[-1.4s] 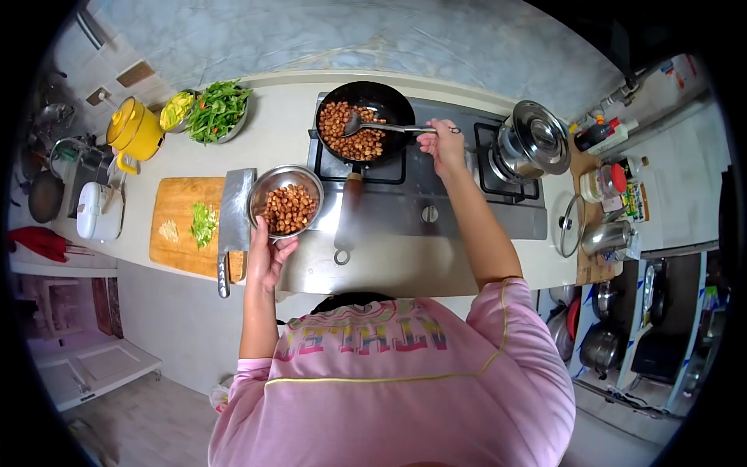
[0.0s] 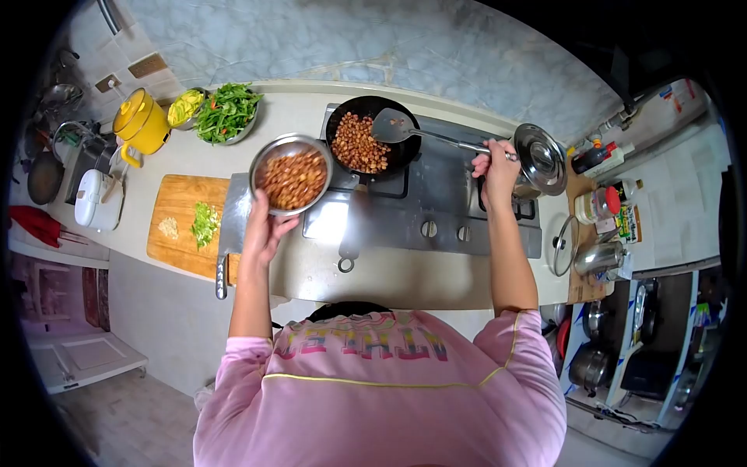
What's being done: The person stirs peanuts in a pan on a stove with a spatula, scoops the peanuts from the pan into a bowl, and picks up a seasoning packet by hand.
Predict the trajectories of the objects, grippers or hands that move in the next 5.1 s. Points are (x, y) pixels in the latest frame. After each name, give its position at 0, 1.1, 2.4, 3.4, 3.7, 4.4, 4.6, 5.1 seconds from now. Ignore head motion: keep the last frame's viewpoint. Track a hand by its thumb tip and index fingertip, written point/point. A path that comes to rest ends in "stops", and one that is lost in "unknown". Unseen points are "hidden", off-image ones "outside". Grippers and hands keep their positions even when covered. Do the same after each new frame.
steel bowl of peanuts: (291, 174) (286, 213) (320, 157) (285, 215) (280, 215) (279, 214) (282, 208) (285, 196)
long metal spatula: (439, 138) (398, 151) (437, 126) (371, 120) (361, 110) (395, 139) (398, 142) (407, 146)
left hand: (257, 191)/(273, 189) (256, 228)/(272, 226) (284, 168)/(299, 170) (255, 230)/(269, 226) (249, 232)/(265, 226) (249, 230)/(266, 226) (251, 224)/(268, 221) (253, 211)/(270, 206)
right hand: (494, 140)/(487, 146) (440, 143)/(436, 148) (492, 136)/(483, 140) (383, 95)/(385, 103) (366, 84)/(371, 91) (436, 125)/(432, 130) (434, 138)/(429, 141) (449, 149)/(442, 152)

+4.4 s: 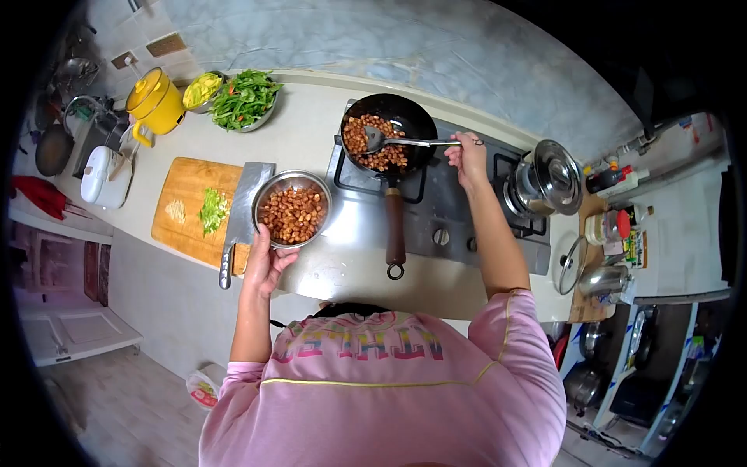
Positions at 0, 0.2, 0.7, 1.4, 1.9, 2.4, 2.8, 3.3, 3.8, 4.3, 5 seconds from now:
steel bowl of peanuts: (292, 209) (295, 203) (300, 192) (350, 152) (306, 194) (293, 210) (294, 211) (291, 210) (325, 165) (334, 171) (331, 219)
long metal spatula: (416, 142) (419, 146) (428, 151) (446, 146) (453, 137) (412, 132) (413, 160) (412, 159) (435, 140) (453, 139) (453, 118)
left hand: (260, 223)/(277, 220) (262, 218)/(279, 216) (266, 205)/(283, 201) (319, 158)/(315, 156) (280, 205)/(272, 198) (265, 222)/(261, 216) (266, 224)/(265, 218) (263, 223)/(263, 217) (293, 174)/(290, 171) (298, 177)/(306, 178) (314, 229)/(301, 221)
right hand: (459, 132)/(454, 137) (456, 146)/(451, 149) (470, 158)/(463, 161) (508, 177)/(500, 174) (489, 144)/(484, 151) (444, 133)/(441, 140) (453, 162)/(450, 173) (455, 166)/(448, 170) (494, 160)/(485, 162) (513, 160)/(503, 163) (482, 96)/(484, 109)

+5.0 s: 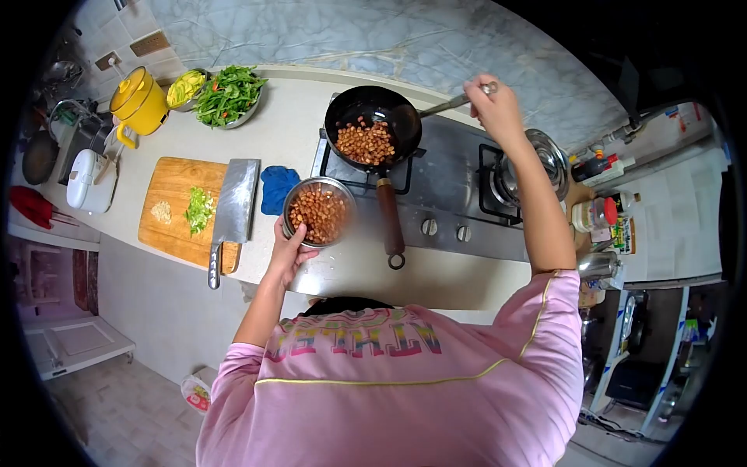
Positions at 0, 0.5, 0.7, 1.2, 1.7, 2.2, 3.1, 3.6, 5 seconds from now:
steel bowl of peanuts: (319, 212) (314, 213) (311, 220) (255, 249) (280, 248) (229, 250) (202, 245) (216, 240) (205, 252)
long metal spatula: (440, 107) (417, 110) (425, 114) (439, 132) (438, 128) (410, 142) stops
blue cloth: (278, 188) (278, 188) (278, 188) (278, 188) (278, 188) (278, 188) (268, 197) (280, 199) (298, 225)
left hand: (302, 224)/(288, 216) (290, 233)/(282, 222) (285, 243)/(276, 227) (237, 279)/(224, 262) (256, 275)/(245, 259) (216, 285)/(205, 270) (189, 280)/(181, 265) (199, 271)/(193, 256) (194, 284)/(187, 272)
right hand: (468, 86)/(470, 98) (443, 88)/(447, 99) (455, 95)/(457, 108) (481, 121)/(479, 132) (482, 124)/(478, 133) (375, 235)/(378, 223) (279, 156)/(284, 159) (288, 227)/(290, 216) (322, 235)/(327, 229)

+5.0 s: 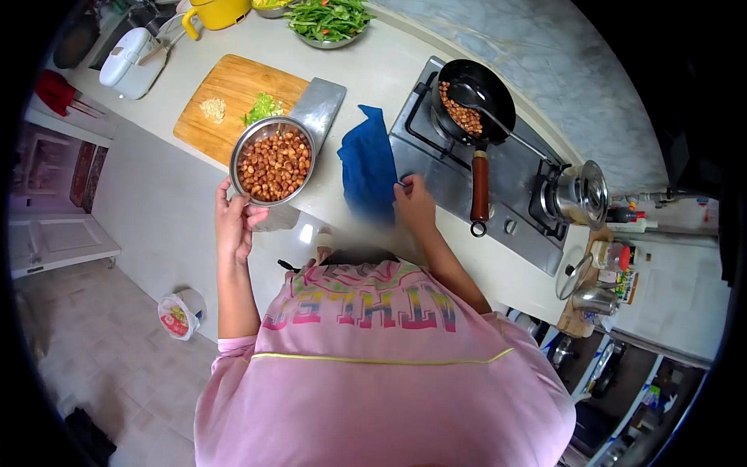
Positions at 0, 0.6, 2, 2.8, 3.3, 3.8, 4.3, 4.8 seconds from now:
steel bowl of peanuts: (272, 161) (376, 167) (375, 174) stops
blue cloth: (369, 166) (393, 208) stops
steel cleaver: (316, 112) (316, 112) (291, 118) stops
left hand: (246, 194)/(236, 179) (347, 183)/(339, 164) (268, 165)/(253, 155) (331, 123)/(330, 123) (223, 195)/(219, 192) (161, 344)/(162, 346) (139, 327)/(137, 331) (139, 272)/(138, 263)
right hand: (399, 183)/(405, 179) (429, 194)/(429, 186) (421, 193)/(418, 187) (436, 210)/(434, 203) (398, 251)/(395, 242) (251, 297)/(249, 288) (176, 322)/(173, 311) (257, 318)/(262, 308)

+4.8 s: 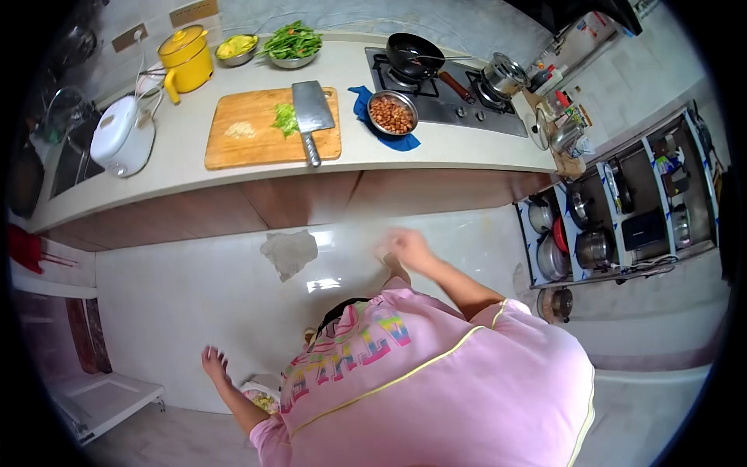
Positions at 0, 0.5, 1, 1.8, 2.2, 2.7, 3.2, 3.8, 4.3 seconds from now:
steel bowl of peanuts: (392, 113) (392, 113) (391, 104) (403, 94) (407, 91) (406, 91) (403, 83) (406, 75) (408, 62)
long metal spatula: (444, 58) (444, 58) (457, 39) (450, 27) (441, 31) (440, 35) (430, 44) (428, 55) (436, 55)
left hand: (214, 342)/(205, 340) (382, 128)/(363, 128) (383, 120)/(372, 113) (398, 111)/(385, 108) (402, 106)/(390, 103) (401, 106)/(389, 103) (398, 99)/(386, 96) (400, 89)/(391, 86) (403, 73)/(391, 68)
right hand: (386, 242)/(383, 236) (476, 78)/(476, 75) (470, 36)/(468, 38) (457, 15)/(455, 18) (446, 20)/(445, 21) (447, 23)/(446, 26) (446, 30)/(443, 32) (449, 47)/(446, 48) (462, 52)/(458, 53)

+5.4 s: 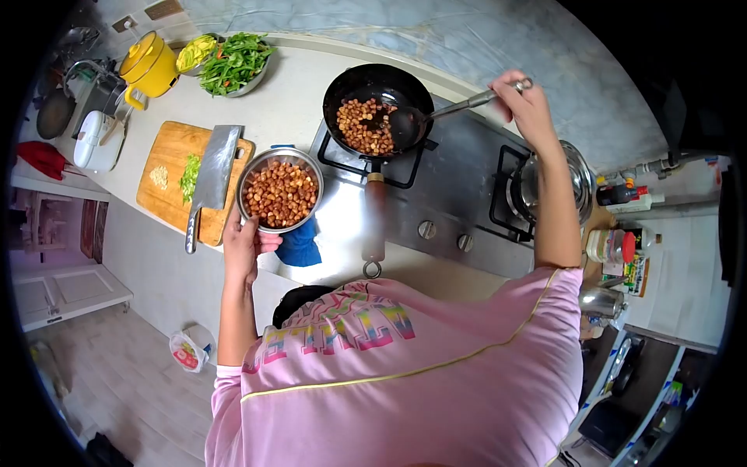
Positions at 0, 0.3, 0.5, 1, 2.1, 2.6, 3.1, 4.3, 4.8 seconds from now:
steel bowl of peanuts: (280, 190) (283, 192) (285, 196) (291, 195) (283, 193) (281, 191) (279, 174) (284, 161) (281, 175)
long metal spatula: (458, 107) (424, 105) (406, 100) (419, 100) (378, 87) (402, 99) (405, 109) (451, 89) (398, 92)
left hand: (254, 217)/(255, 198) (257, 221)/(259, 204) (258, 223)/(259, 205) (262, 222)/(262, 203) (256, 221)/(258, 203) (254, 220)/(256, 203) (252, 203)/(254, 184) (255, 189)/(256, 168) (253, 204)/(253, 182)
right hand: (499, 84)/(497, 93) (457, 75)/(458, 84) (429, 64)/(431, 73) (431, 62)/(440, 68) (391, 44)/(399, 55) (450, 76)/(445, 82) (459, 102)/(453, 105) (493, 83)/(488, 86) (434, 79)/(431, 83)

